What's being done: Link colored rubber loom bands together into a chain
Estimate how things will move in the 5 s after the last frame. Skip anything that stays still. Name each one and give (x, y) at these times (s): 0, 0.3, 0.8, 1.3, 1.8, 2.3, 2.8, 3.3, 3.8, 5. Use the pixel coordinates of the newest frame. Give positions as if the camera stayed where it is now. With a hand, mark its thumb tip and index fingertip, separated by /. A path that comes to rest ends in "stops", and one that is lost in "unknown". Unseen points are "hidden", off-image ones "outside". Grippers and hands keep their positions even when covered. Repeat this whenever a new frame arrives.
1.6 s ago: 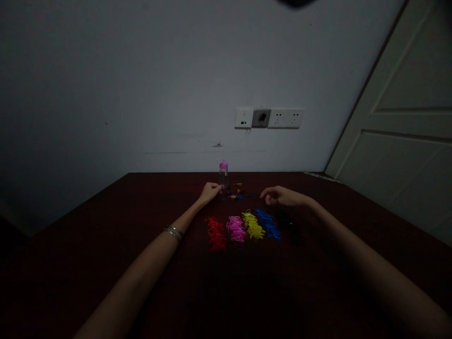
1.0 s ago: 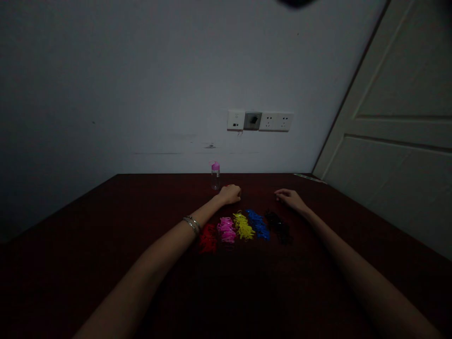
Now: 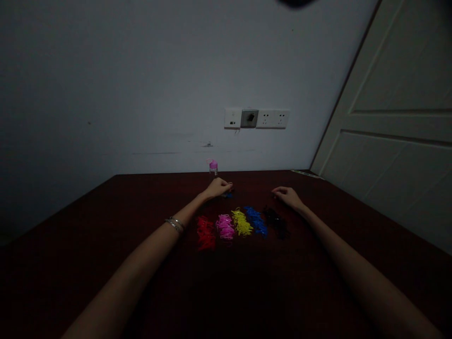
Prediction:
blue rubber band: (231, 196) (231, 196) (231, 196) (231, 195) (233, 194) (251, 204) hidden hidden hidden hidden
left hand: (233, 186)/(230, 193) (211, 184)/(210, 191) (208, 184)/(209, 190) (209, 187)/(209, 192) (209, 188)/(209, 194) (209, 189)/(209, 194) (212, 191)/(213, 194) (226, 200)/(223, 200) (220, 200)/(219, 200) (204, 207)/(204, 209)
right hand: (275, 193)/(272, 193) (274, 194)/(271, 194) (254, 196)/(250, 195) (234, 197)/(228, 193) (239, 195)/(233, 191) (257, 202)/(249, 200) (260, 196)/(256, 195) stops

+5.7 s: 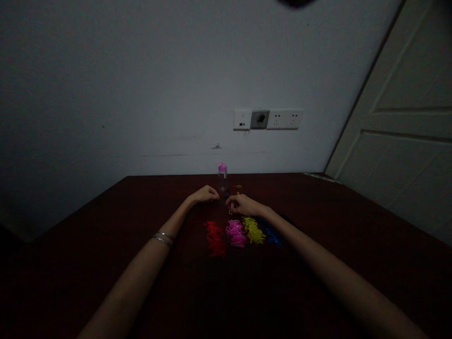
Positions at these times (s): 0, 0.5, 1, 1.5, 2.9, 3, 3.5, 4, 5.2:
yellow rubber band: (230, 212) (247, 208) (247, 212) hidden hidden hidden hidden hidden hidden
left hand: (219, 198)/(219, 201) (225, 204)/(228, 202) (227, 207)/(228, 208) (224, 207)/(227, 209) (223, 198)/(225, 201) stops
right hand: (234, 211)/(226, 208) (250, 209)/(240, 204) (252, 210)/(244, 210) (254, 206)/(246, 209) (243, 198)/(244, 196) (244, 197)/(244, 196) (246, 196)/(247, 196) (258, 194)/(257, 194) (272, 199)/(280, 205)

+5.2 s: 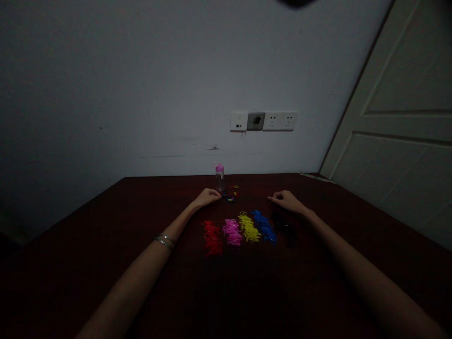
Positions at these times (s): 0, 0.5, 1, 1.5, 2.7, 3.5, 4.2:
left hand: (221, 198)/(221, 199) (228, 201)/(228, 200) (230, 202)/(231, 198) (230, 200)/(230, 199) (219, 189)/(218, 196) stops
right hand: (269, 199)/(277, 205) (271, 199)/(275, 205) (272, 201)/(276, 206) (272, 201)/(276, 205) (270, 199)/(275, 204) (238, 196)/(233, 192) (245, 194)/(239, 187)

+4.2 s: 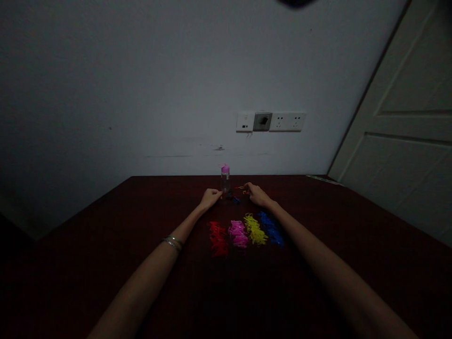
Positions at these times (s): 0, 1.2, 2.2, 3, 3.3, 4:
red rubber band: (242, 190) (240, 195) (241, 197) (219, 227) hidden hidden
left hand: (223, 192)/(221, 200) (240, 196)/(239, 198) (232, 197)/(231, 195) (220, 195)/(224, 193) (225, 195)/(225, 194) (233, 205)/(233, 205)
right hand: (250, 194)/(244, 187) (244, 197)/(239, 190) (247, 201)/(239, 192) (223, 227)/(207, 218) (229, 203)/(221, 198) (276, 191)/(275, 193)

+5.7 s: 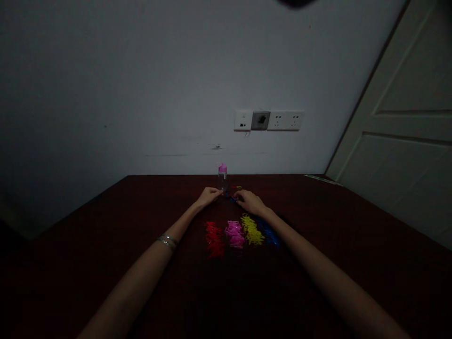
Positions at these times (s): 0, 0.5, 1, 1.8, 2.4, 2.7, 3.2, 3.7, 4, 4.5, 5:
blue rubber band: (235, 200) (235, 198) (239, 193) (254, 205) hidden hidden hidden hidden hidden hidden hidden
left hand: (224, 191)/(222, 198) (225, 191)/(223, 197) (237, 192)/(236, 197) (236, 195)/(236, 198) (249, 199)/(250, 201) (272, 210)/(272, 211) (262, 203)/(263, 206) (222, 187)/(222, 193) stops
right hand: (238, 202)/(234, 198) (239, 199)/(234, 197) (242, 191)/(236, 186) (261, 203)/(252, 200) (268, 200)/(262, 198) (272, 197)/(267, 196) (275, 196)/(272, 195) (265, 197)/(262, 196) (256, 196)/(250, 196) (232, 204)/(235, 202) (234, 202)/(234, 203)

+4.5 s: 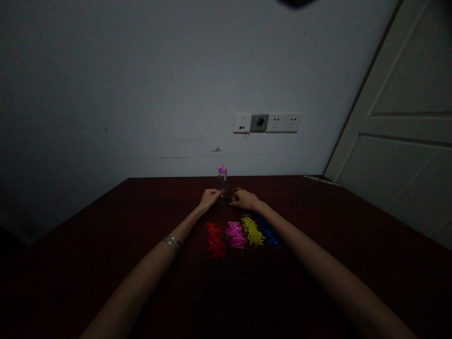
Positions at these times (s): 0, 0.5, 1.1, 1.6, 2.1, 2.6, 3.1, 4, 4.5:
blue rubber band: (231, 202) (232, 203) (238, 203) (262, 215) hidden hidden hidden hidden hidden
left hand: (222, 191)/(222, 197) (222, 192)/(222, 198) (224, 193)/(224, 198) (224, 194)/(224, 199) (228, 203)/(229, 198) (230, 202)/(231, 201) (267, 209)/(270, 209) (222, 186)/(225, 192) (221, 187)/(224, 193)
right hand: (232, 205)/(235, 204) (235, 203)/(234, 204) (242, 203)/(240, 204) (266, 214)/(265, 215) (268, 204)/(268, 207) (268, 199)/(270, 203) (270, 198)/(270, 201) (268, 198)/(269, 201) (238, 201)/(234, 198)

